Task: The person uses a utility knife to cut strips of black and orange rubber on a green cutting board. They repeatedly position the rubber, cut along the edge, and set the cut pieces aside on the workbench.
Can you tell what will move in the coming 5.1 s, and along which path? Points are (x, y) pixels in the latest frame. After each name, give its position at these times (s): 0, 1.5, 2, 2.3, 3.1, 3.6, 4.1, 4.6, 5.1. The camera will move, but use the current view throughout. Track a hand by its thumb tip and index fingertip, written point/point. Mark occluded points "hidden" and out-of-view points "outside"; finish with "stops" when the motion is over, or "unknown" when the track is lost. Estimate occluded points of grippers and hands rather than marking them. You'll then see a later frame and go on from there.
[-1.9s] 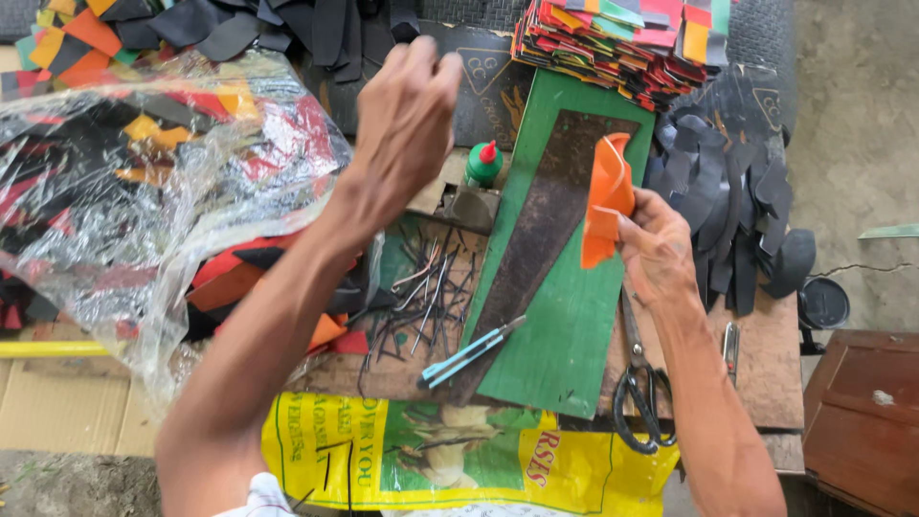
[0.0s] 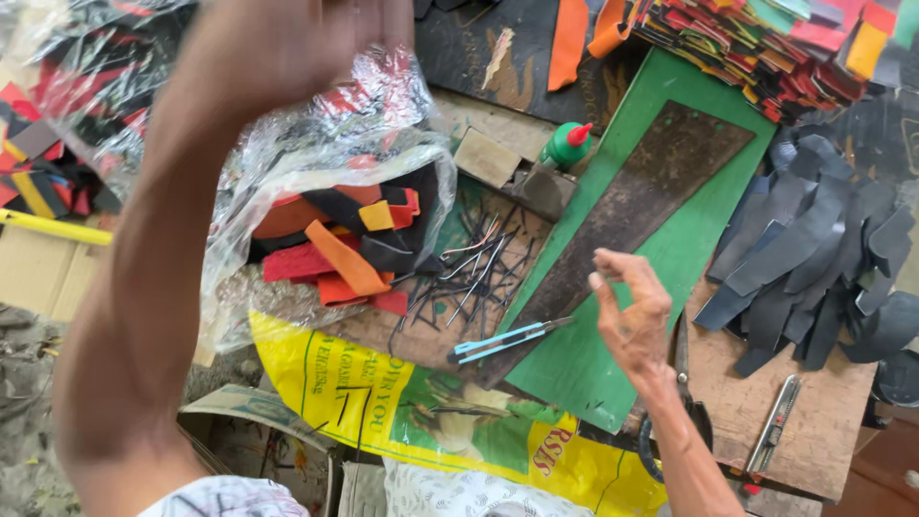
light blue utility knife: (508, 339) (508, 339) (508, 339) (508, 339) (489, 361) (436, 317) (466, 392) (455, 425) (470, 404)
rusty saw blade: (627, 215) (627, 215) (627, 215) (627, 215) (627, 215) (607, 242) (633, 262) (613, 271) (612, 256)
black rubber strip: hidden (617, 377) (640, 351) (672, 359) (647, 356) (651, 359) (620, 333) (620, 333) hidden
right hand: (592, 273)/(598, 249) (576, 381)/(585, 371) (588, 364)/(595, 343) (592, 358)/(617, 313) (578, 360)/(604, 307) (574, 365)/(605, 307) (568, 355)/(569, 331) (596, 355)/(608, 332) (586, 307)/(607, 273)

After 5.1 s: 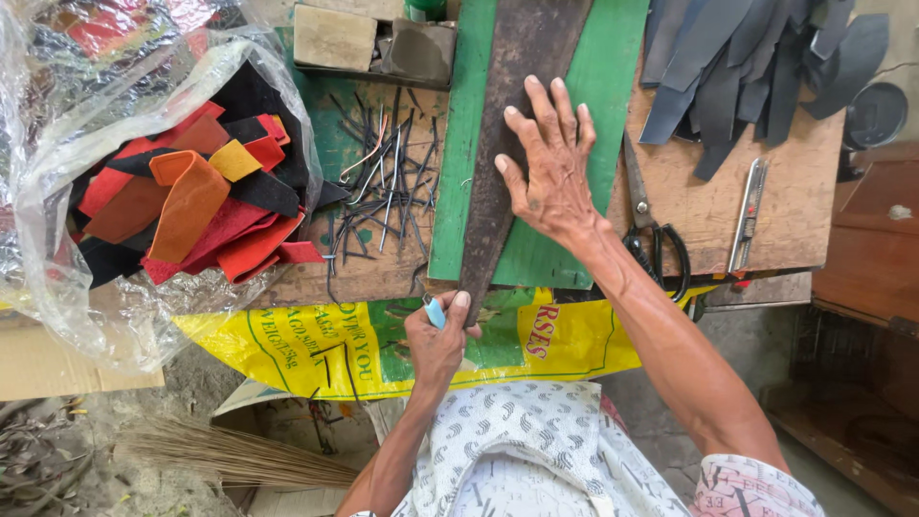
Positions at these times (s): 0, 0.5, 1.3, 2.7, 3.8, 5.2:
light blue utility knife: (435, 313) (437, 317) (431, 307) (427, 292) (419, 298) (408, 270)
rusty saw blade: (514, 93) (512, 89) (512, 93) (519, 102) (519, 103) (544, 49)
left hand: (463, 298)/(470, 301) (466, 300)/(474, 309) (462, 294)/(471, 303) (457, 293)/(446, 289) (442, 295)/(421, 280) (433, 272)/(418, 257)
right hand: (501, 164)/(506, 115) (489, 168)/(494, 113) (480, 200)/(494, 110) (472, 227)/(489, 126) (490, 189)/(522, 120) (868, 47)/(909, 20)

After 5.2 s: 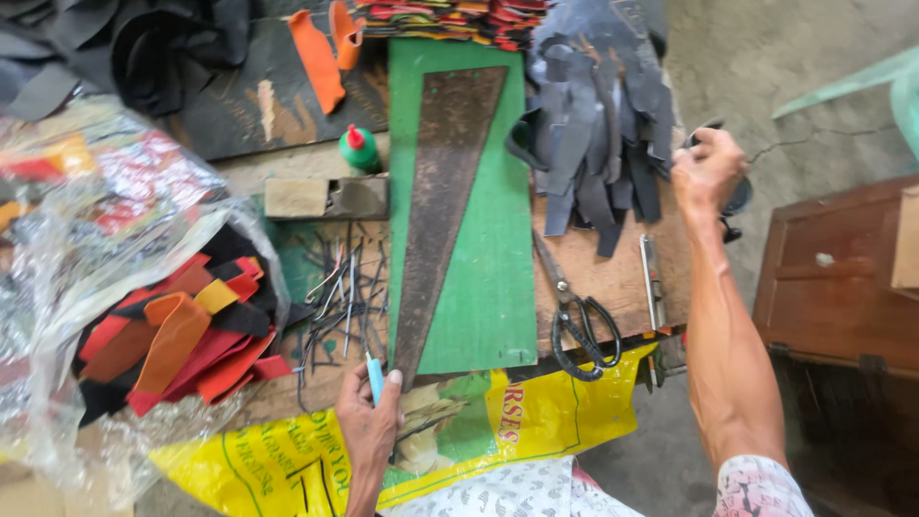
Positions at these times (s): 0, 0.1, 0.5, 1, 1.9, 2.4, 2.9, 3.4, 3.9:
light blue utility knife: (375, 379) (373, 379) (371, 354) (353, 345) (353, 345) (353, 345) (370, 336) (359, 333) (371, 395)
rusty saw blade: (444, 194) (440, 192) (414, 208) stops
black rubber strip: (694, 142) (694, 118) (634, 149) (627, 171) stops
orange rubber strip: (171, 346) (171, 346) (171, 346) (168, 329) (429, 322) (445, 310) (443, 305) stops
left hand: (394, 376)/(381, 366) (392, 374)/(380, 364) (373, 379)/(357, 360) (174, 361)/(125, 353) (419, 376)/(417, 364) (393, 368)/(383, 353) (370, 352)/(357, 337) (357, 346)/(348, 334) (389, 387)/(370, 380)
right hand: (680, 151)/(699, 131) (678, 144)/(688, 126) (546, 164)/(546, 151) (457, 232)/(451, 213) (431, 302)/(432, 281) (449, 305)/(443, 275) (448, 335)/(437, 279) (444, 335)/(439, 278) (455, 352)/(438, 277)

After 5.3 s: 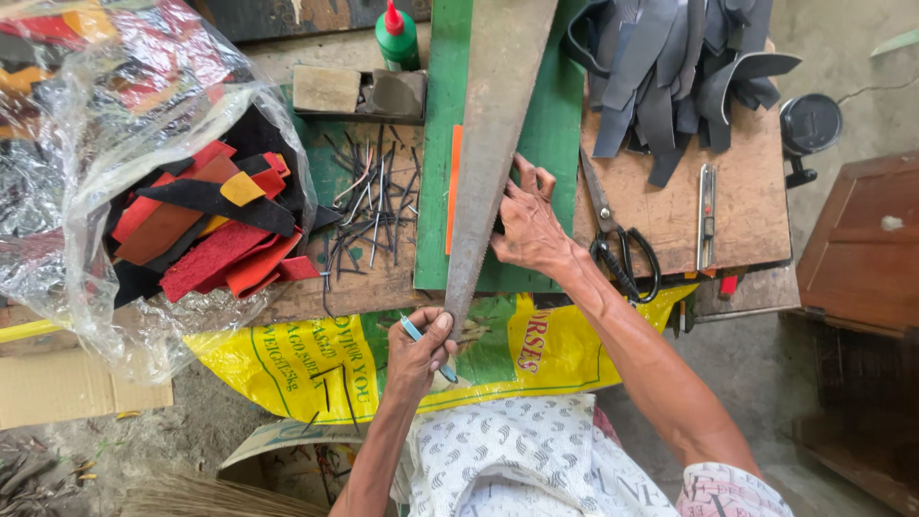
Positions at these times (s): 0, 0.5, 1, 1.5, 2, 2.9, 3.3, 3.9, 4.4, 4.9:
light blue utility knife: (424, 345) (426, 360) (422, 334) (419, 330) (418, 326) (418, 326) (415, 324) (416, 325) (409, 324) (359, 175)
rusty saw blade: (494, 115) (489, 133) (475, 130) (477, 129) (477, 132) (476, 134) (475, 132) (477, 133) (476, 124) (476, 95)
left hand: (445, 319)/(452, 319) (453, 338)/(459, 340) (448, 312)/(451, 313) (445, 311)/(448, 313) (445, 308)/(447, 311) (445, 306)/(448, 309) (443, 305)/(449, 313) (444, 307)/(450, 319) (432, 312)/(431, 317) (359, 162)/(367, 152)
right hand: (494, 231)/(479, 189) (479, 210)/(487, 163) (455, 194)/(457, 146) (455, 190)/(458, 144) (458, 188)/(459, 146) (453, 231)/(459, 148) (457, 241)/(459, 149) stops

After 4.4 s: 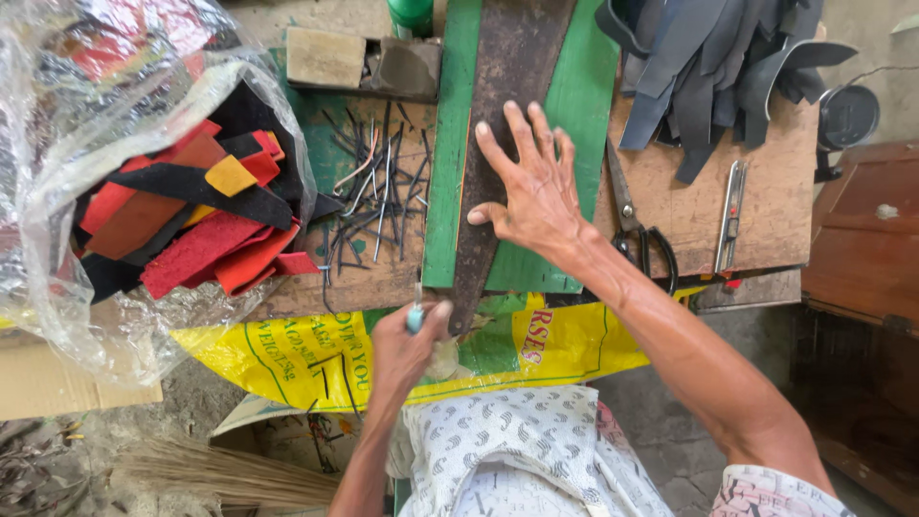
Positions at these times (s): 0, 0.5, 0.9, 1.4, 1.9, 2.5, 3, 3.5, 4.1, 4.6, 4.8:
light blue utility knife: (415, 317) (367, 163) (401, 152) (384, 113) (373, 100) (370, 97) (399, 154) (389, 152) (379, 285) (358, 346) (364, 273)
rusty saw blade: (504, 101) (508, 73) (513, 76) (507, 83) (509, 81) (509, 78) (510, 75) (510, 80) (509, 80) (501, 88) (501, 90)
left hand: (441, 306)/(437, 307) (367, 147)/(375, 131) (382, 115)/(400, 140) (389, 125)/(382, 108) (385, 120)/(382, 111) (388, 124)/(385, 111) (389, 123)/(402, 137) (389, 117)/(401, 134) (378, 269)/(388, 287) (353, 348)/(347, 324) (371, 284)/(371, 262)

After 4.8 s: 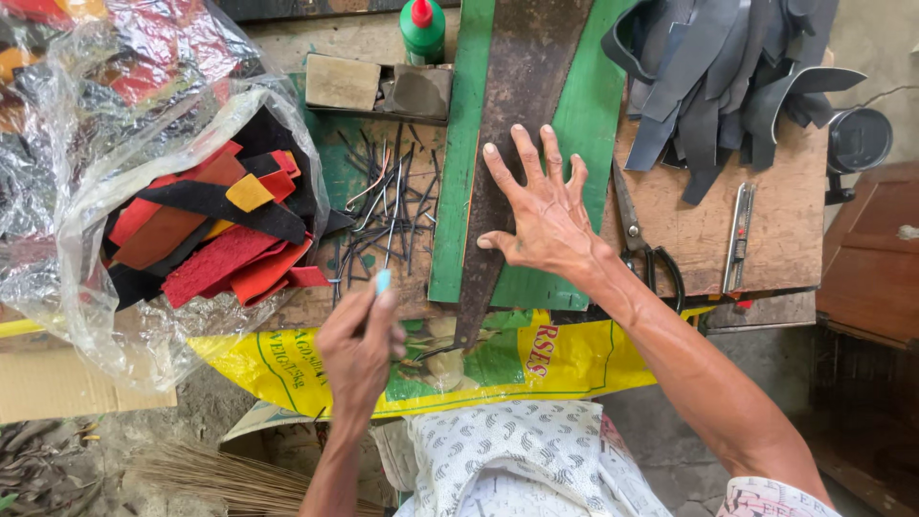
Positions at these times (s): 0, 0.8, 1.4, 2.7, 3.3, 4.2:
light blue utility knife: (382, 284) (477, 162) (475, 163) (469, 244) (460, 236) (477, 171)
rusty saw blade: (517, 111) (518, 110) (516, 113) (511, 137) (513, 130) (515, 120)
left hand: (389, 295)/(389, 273) (477, 163)/(479, 153) (474, 168)/(477, 161) (467, 263)/(470, 248) (458, 248)/(461, 232) (477, 175)/(479, 169)

